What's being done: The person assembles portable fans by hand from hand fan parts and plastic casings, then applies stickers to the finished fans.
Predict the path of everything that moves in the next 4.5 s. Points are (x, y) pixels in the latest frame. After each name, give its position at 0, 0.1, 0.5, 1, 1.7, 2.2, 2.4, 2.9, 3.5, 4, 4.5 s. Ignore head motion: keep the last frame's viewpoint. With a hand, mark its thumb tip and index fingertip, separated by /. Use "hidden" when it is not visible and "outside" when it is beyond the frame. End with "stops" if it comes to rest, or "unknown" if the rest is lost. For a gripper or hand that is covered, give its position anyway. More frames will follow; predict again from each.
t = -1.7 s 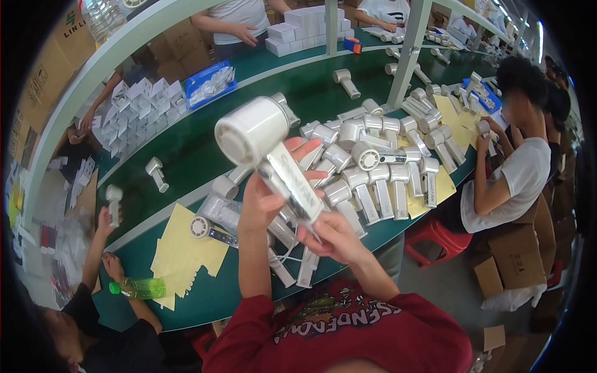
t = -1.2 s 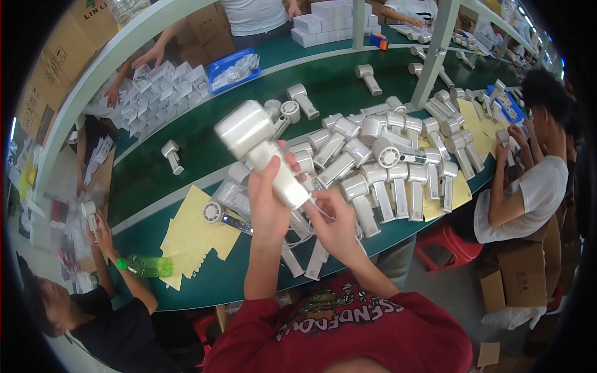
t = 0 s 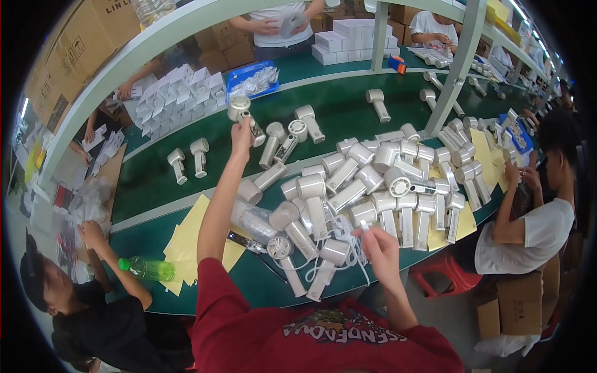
white handheld fan: (245, 118) (259, 119) (276, 167) (292, 175) (364, 200) (420, 234) (407, 228) (394, 222) (400, 235) (391, 238) (267, 209)
white charging cable: (360, 233) (341, 216) (312, 213) (303, 224) (338, 249) (358, 264) (358, 264) (358, 264) (358, 264) (358, 264) (332, 253)
fan with exposed circuit board: (244, 242) (244, 242) (244, 242) (244, 242) (244, 242) (244, 242) (244, 242) (232, 246) (244, 229) stops
thin black tool: (271, 268) (271, 268) (271, 268) (271, 268) (271, 268) (271, 268) (271, 268) (271, 268) (271, 268) (220, 236) (242, 251)
white handheld fan: (260, 183) (260, 183) (260, 183) hidden hidden (258, 189) (267, 188) (281, 176) stops
left hand: (250, 118)/(253, 122) (257, 115)/(269, 118) (273, 162)/(294, 158) (288, 175)/(297, 173) (360, 220)/(352, 190) (276, 189)/(264, 177) (273, 184)/(265, 170) (221, 237)/(214, 232) (222, 246)/(217, 245) (223, 241)/(214, 240) (289, 222)/(281, 198)
right hand: (366, 231)/(353, 233) (350, 224)/(339, 227) (317, 219)/(316, 224) (314, 234)/(313, 243) (340, 253)/(349, 220) (384, 254)/(389, 239) (372, 253)/(377, 237) (364, 250)/(366, 235) (367, 259)/(370, 245) (360, 261)/(363, 245) (305, 242)/(317, 200)

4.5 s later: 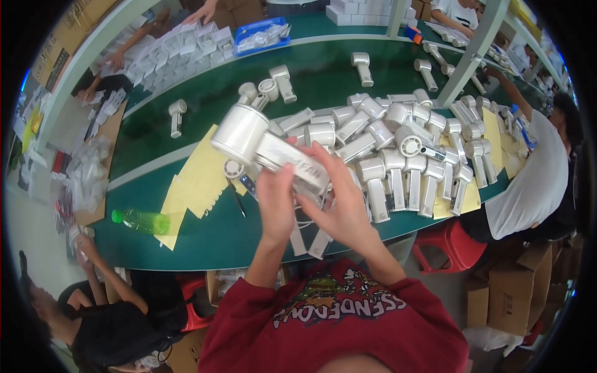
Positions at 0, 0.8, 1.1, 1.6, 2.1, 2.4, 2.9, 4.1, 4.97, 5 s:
white handheld fan: (271, 151) (234, 138) (180, 103) (175, 114) stops
white handheld fan: (246, 93) (246, 93) (246, 93) (246, 93) (233, 67) (297, 54) (281, 66) stops
white handheld fan: (265, 93) (265, 93) (265, 93) (265, 93) (248, 63) (313, 53) (298, 64) stops
white handheld fan: (283, 83) (283, 83) (283, 83) (283, 83) (283, 83) (283, 83) (251, 91) (271, 108) (278, 103) (278, 102)
white charging cable: (335, 209) (285, 182) (283, 220) (378, 193) (359, 202) (346, 209) (354, 206) (312, 157) (316, 155) (317, 155)
left hand: (294, 166)/(286, 141) (240, 146)/(254, 137) (188, 93)/(190, 98) (234, 103)/(226, 102) (256, 79)/(243, 80) (320, 66)/(302, 61) (253, 92)/(234, 98) (274, 107)/(285, 95) (294, 108)/(297, 98) (293, 107)/(298, 99)
right hand: (310, 190)/(326, 143) (286, 184)/(285, 187) (286, 223)/(286, 231) (384, 186)/(369, 193) (373, 195)/(357, 205) (361, 209)/(346, 216) (373, 206)/(358, 205) (315, 160)/(316, 155) (314, 157)/(313, 161) (313, 158)/(312, 161)

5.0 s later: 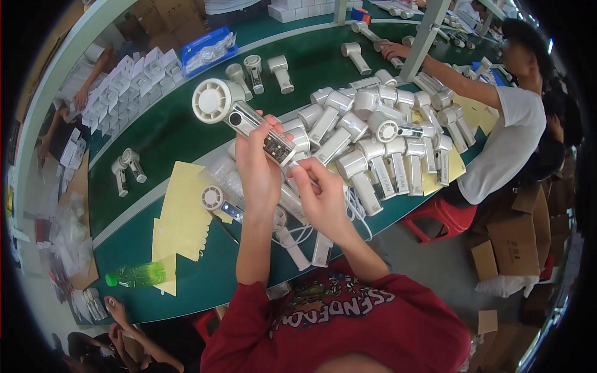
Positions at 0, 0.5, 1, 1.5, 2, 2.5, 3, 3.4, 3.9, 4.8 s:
white handheld fan: (239, 79) (239, 79) (239, 79) (239, 79) (239, 79) (239, 79) (216, 92) (208, 85) (270, 155) (264, 153)
white handheld fan: (243, 121) (243, 120) (267, 117) (275, 119) (248, 145) (158, 115) (158, 137) stops
white charging cable: (295, 166) (299, 163) (310, 180) (309, 193) (297, 195) (274, 227) (351, 182) (362, 177) (299, 205) (300, 219)
left hand: (261, 124)/(263, 113) (269, 123)/(263, 113) (276, 131)/(277, 109) (292, 141)/(293, 107) (239, 146)/(261, 132) (154, 103)/(164, 104) (215, 96)/(198, 99) (191, 92)/(197, 89) (251, 138)/(268, 131) (261, 163)/(269, 133)
right hand: (294, 173)/(293, 176) (299, 166)/(296, 172) (315, 173)/(306, 181) (312, 187)/(304, 193) (295, 196)/(298, 192) (280, 231)/(277, 241) (356, 184)/(345, 185) (366, 178)/(360, 175) (298, 207)/(304, 211) (301, 215)/(301, 224)

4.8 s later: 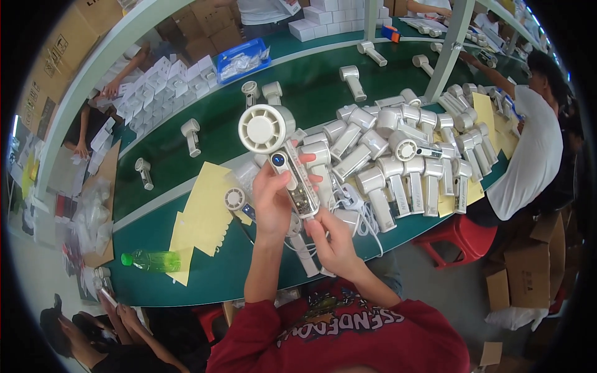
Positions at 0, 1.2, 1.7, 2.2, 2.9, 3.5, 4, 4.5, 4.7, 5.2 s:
white handheld fan: (282, 159) (275, 162) (277, 163) (277, 166) (246, 202) (175, 137) (184, 146) stops
white handheld fan: (251, 93) (251, 93) (251, 93) (251, 93) (251, 93) (251, 93) (251, 93) (220, 109) (265, 72) (354, 68)
white handheld fan: (273, 93) (273, 93) (273, 93) (273, 93) (273, 93) (273, 93) (273, 93) (235, 99) (282, 66) (371, 72)
white charging cable: (312, 224) (314, 238) (316, 234) (318, 235) (319, 229) (294, 250) (368, 217) (376, 212) (376, 218) (384, 222)
left hand: (280, 168)/(292, 143) (283, 183)/(290, 145) (291, 186)/(292, 147) (281, 174)/(290, 151) (242, 209)/(259, 182) (176, 123)/(186, 125) (234, 112)/(221, 112) (259, 114)/(242, 116) (295, 94)/(281, 91) (362, 91)/(344, 87)
right hand: (314, 220)/(313, 229) (313, 224)/(301, 240) (317, 219)/(306, 237) (317, 220)/(307, 238) (305, 230)/(304, 225) (297, 256)/(298, 273) (373, 216)/(361, 222) (381, 211)/(369, 220) (384, 217)/(372, 226) (393, 222)/(376, 230)

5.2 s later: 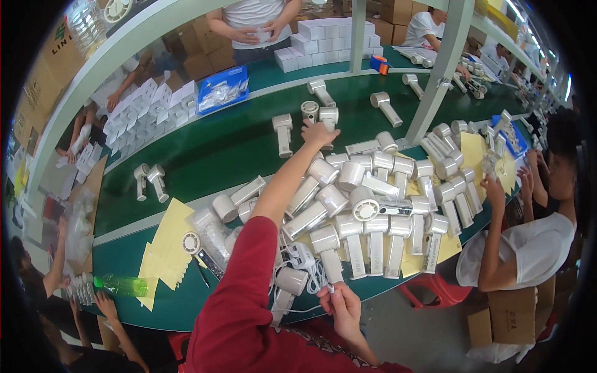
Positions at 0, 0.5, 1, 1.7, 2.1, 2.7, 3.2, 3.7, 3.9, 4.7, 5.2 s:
white handheld fan: (310, 117) (269, 132) (269, 132) (269, 132) (269, 132) (269, 132) (269, 132) (269, 132) (269, 132) (269, 132) (243, 133)
white handheld fan: (328, 121) (270, 143) stops
white handheld fan: (283, 133) (272, 131) (174, 203) (157, 224) (153, 221) (187, 215) (190, 216) (126, 189) (130, 193) (164, 177) (164, 177)
white charging cable: (328, 287) (338, 275) (293, 260) (235, 251) (234, 256) (249, 265) (257, 280) (259, 298) (274, 268) (291, 263) (292, 256)
left hand: (337, 131)/(320, 125) (292, 130)/(271, 124) (230, 164)/(257, 163) (191, 203)/(206, 191) (200, 208)/(207, 190) (213, 214)/(229, 193) (199, 254)/(212, 204) (136, 185)/(149, 175) (142, 192)/(155, 181) (206, 154)/(196, 150) (249, 131)/(255, 131)
right hand: (337, 289)/(320, 293) (341, 274)/(329, 278) (294, 266)/(292, 274) (232, 257)/(235, 255) (233, 259)/(227, 255) (249, 265)/(247, 276) (246, 270)/(250, 266) (259, 297)/(260, 302) (273, 275)/(272, 283) (296, 265)/(290, 270) (298, 260)/(294, 255)

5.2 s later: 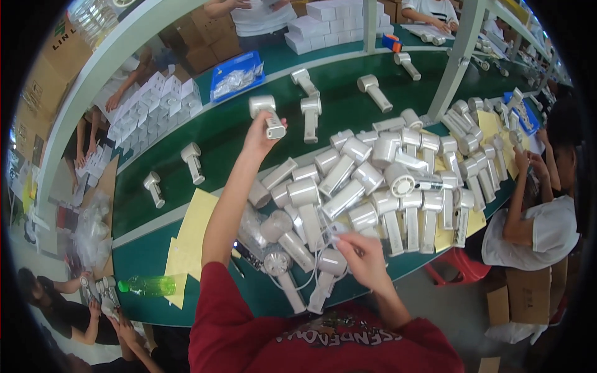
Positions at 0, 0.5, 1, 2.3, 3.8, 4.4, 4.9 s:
white handheld fan: (267, 116) (216, 240) (226, 243) (297, 217) (186, 180) (201, 154) (182, 162)
white charging cable: (332, 238) (286, 241) (288, 242) (314, 270) (287, 282) (337, 250) (358, 250)
left hand: (270, 114)/(275, 114) (248, 186)/(253, 172) (256, 212)/(262, 208) (310, 231)/(312, 186) (173, 158)/(193, 156) (199, 151)/(197, 159) (206, 157)/(199, 150)
right hand: (339, 241)/(334, 237) (286, 245)/(292, 246) (290, 251)/(291, 255) (315, 264)/(312, 266) (292, 283)/(291, 288) (342, 249)/(338, 260) (364, 248)/(358, 257)

